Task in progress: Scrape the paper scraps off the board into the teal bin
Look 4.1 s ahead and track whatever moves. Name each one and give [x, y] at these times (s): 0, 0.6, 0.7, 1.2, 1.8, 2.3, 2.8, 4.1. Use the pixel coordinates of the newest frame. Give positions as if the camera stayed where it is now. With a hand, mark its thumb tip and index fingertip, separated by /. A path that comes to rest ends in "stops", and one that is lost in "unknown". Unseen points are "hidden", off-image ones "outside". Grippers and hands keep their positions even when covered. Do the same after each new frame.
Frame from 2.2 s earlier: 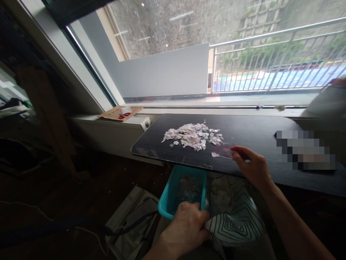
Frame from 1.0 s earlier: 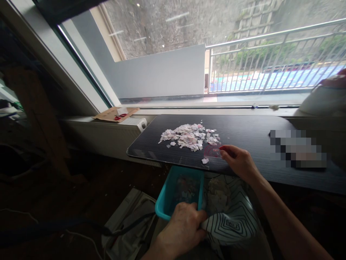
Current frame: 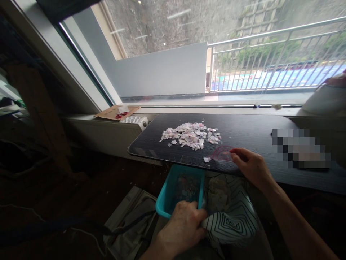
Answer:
clear pink protractor: [223, 154] [219, 153] [218, 155] [218, 154] [222, 154] [218, 153] [226, 152] [236, 161]
left hand: [203, 231]/[200, 226] [202, 231]/[202, 224] [203, 230]/[202, 224] [202, 230]/[202, 224] [203, 229]/[203, 224] [202, 229]/[201, 224] [200, 226]/[199, 223] [195, 223]/[196, 225]
right hand: [230, 155]/[228, 153] [228, 155]/[226, 153] [227, 156]/[225, 153] [226, 156]/[223, 154] [228, 156]/[226, 154] [227, 155]/[224, 152] [236, 155]/[234, 152] [244, 161]/[240, 159]

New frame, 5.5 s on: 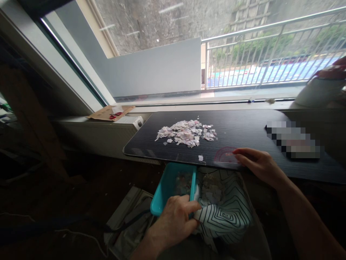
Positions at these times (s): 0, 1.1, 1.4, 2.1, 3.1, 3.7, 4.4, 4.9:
clear pink protractor: [227, 156] [213, 144] [208, 135] [213, 141] [214, 143] [211, 141] [216, 139] [216, 144]
white bag with black line pattern: [223, 208] [233, 211] [225, 209] [222, 212] stops
left hand: [192, 219]/[194, 221] [201, 227]/[201, 223] [193, 227]/[193, 226] stops
right hand: [236, 157]/[232, 155] [221, 145]/[219, 144] [212, 138]/[211, 136] [221, 143]/[219, 140] [222, 144]/[219, 141] [218, 145]/[215, 141] [220, 142]/[219, 140] [223, 144]/[220, 142]

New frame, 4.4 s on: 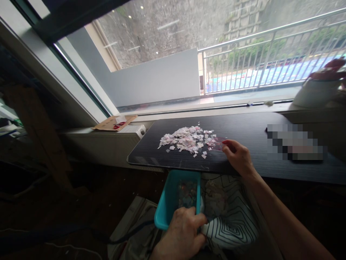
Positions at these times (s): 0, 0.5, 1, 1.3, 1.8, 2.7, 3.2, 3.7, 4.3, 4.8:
teal plastic bin: [178, 199] [178, 198] [178, 199] [184, 197] [187, 196] [174, 198] [171, 199] [171, 199] [172, 197] [177, 197]
clear pink protractor: [218, 144] [218, 149] [217, 150] [217, 151] [218, 157] [213, 149] [212, 149] [220, 145] [218, 155] [230, 162]
white bag with black line pattern: [229, 219] [229, 218] [228, 217] [238, 220] [244, 220] [227, 216] [222, 216] [223, 216] [223, 214] [228, 214]
left hand: [199, 235]/[200, 234] [199, 235]/[200, 234] [199, 233]/[200, 233] [208, 235]/[206, 232] [214, 236]/[212, 231] [196, 231]/[197, 232] [191, 230]/[192, 232] [191, 231]/[192, 232] [193, 229]/[194, 230] [196, 228]/[199, 228]
right hand: [222, 147]/[221, 144] [225, 148]/[222, 147] [225, 149]/[222, 148] [225, 151]/[222, 149] [223, 158]/[221, 155] [220, 151]/[218, 148] [220, 150]/[218, 147] [226, 146]/[224, 143] [226, 155]/[223, 153] [237, 160]/[234, 158]

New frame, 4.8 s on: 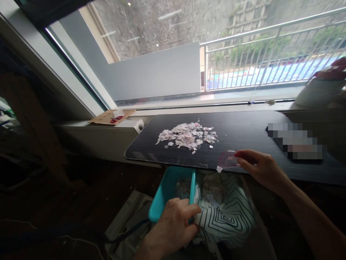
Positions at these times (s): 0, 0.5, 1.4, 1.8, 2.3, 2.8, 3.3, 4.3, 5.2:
teal plastic bin: [174, 193] [181, 191] [189, 188] [184, 190] [185, 190] [185, 190] [185, 190] [158, 191] [172, 190]
clear pink protractor: [229, 160] [226, 147] [208, 149] [206, 144] [200, 149] [202, 151] [204, 150] [208, 153] [224, 160]
white bag with black line pattern: [224, 211] [234, 214] [245, 216] [238, 215] [238, 215] [238, 214] [238, 214] [205, 204] [222, 207]
left hand: [192, 224]/[195, 224] [202, 225]/[203, 222] [213, 228]/[209, 220] [206, 228]/[205, 223] [205, 228]/[203, 223] [206, 228]/[202, 223] [207, 229]/[204, 221] [177, 216]/[181, 215] [192, 218]/[195, 215]
right hand: [236, 158]/[233, 156] [234, 151]/[231, 147] [216, 152]/[213, 149] [214, 145]/[212, 143] [208, 150]/[205, 148] [208, 152]/[205, 150] [211, 152]/[208, 149] [216, 155]/[213, 153] [232, 161]/[228, 159]

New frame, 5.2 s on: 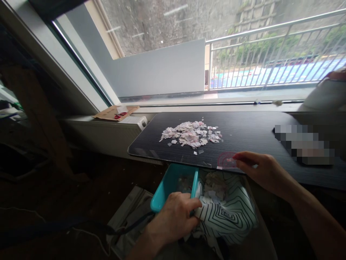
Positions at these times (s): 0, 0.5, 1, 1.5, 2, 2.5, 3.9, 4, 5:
teal plastic bin: [175, 187] [181, 187] stops
clear pink protractor: [229, 160] [220, 154] [204, 150] [205, 148] [207, 151] [205, 142] [214, 142] [219, 142] [224, 144]
white bag with black line pattern: [225, 207] [232, 210] [235, 212] [237, 212] [237, 212] [235, 212] [233, 213] stops
left hand: [195, 217]/[198, 213] [202, 222]/[203, 216] [205, 227]/[204, 219] [205, 226]/[203, 219] [205, 224]/[201, 220] [203, 225]/[201, 220] [200, 225]/[201, 222] stops
right hand: [238, 162]/[233, 160] [228, 158]/[224, 155] [211, 152]/[208, 150] [212, 152]/[210, 149] [214, 154]/[212, 152] [213, 146]/[211, 143] [224, 143]/[221, 141] [225, 144]/[222, 142] [230, 146]/[226, 143]

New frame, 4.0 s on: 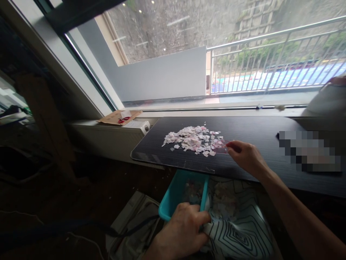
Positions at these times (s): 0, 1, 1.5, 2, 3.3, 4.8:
clear pink protractor: [221, 147] [226, 149] [231, 151] [229, 155] [224, 152] [231, 162]
white bag with black line pattern: [238, 222] [236, 221] [235, 221] [233, 219] [235, 219] [232, 218]
left hand: [204, 235]/[205, 230] [203, 233]/[205, 229] [201, 230]/[205, 227] [201, 224]/[203, 224] [201, 226]/[204, 225] [199, 224]/[202, 224]
right hand: [228, 148]/[225, 147] [233, 151]/[229, 148] [240, 155]/[236, 152] [239, 158]/[235, 155] [230, 153]/[226, 151] [241, 163]/[236, 161]

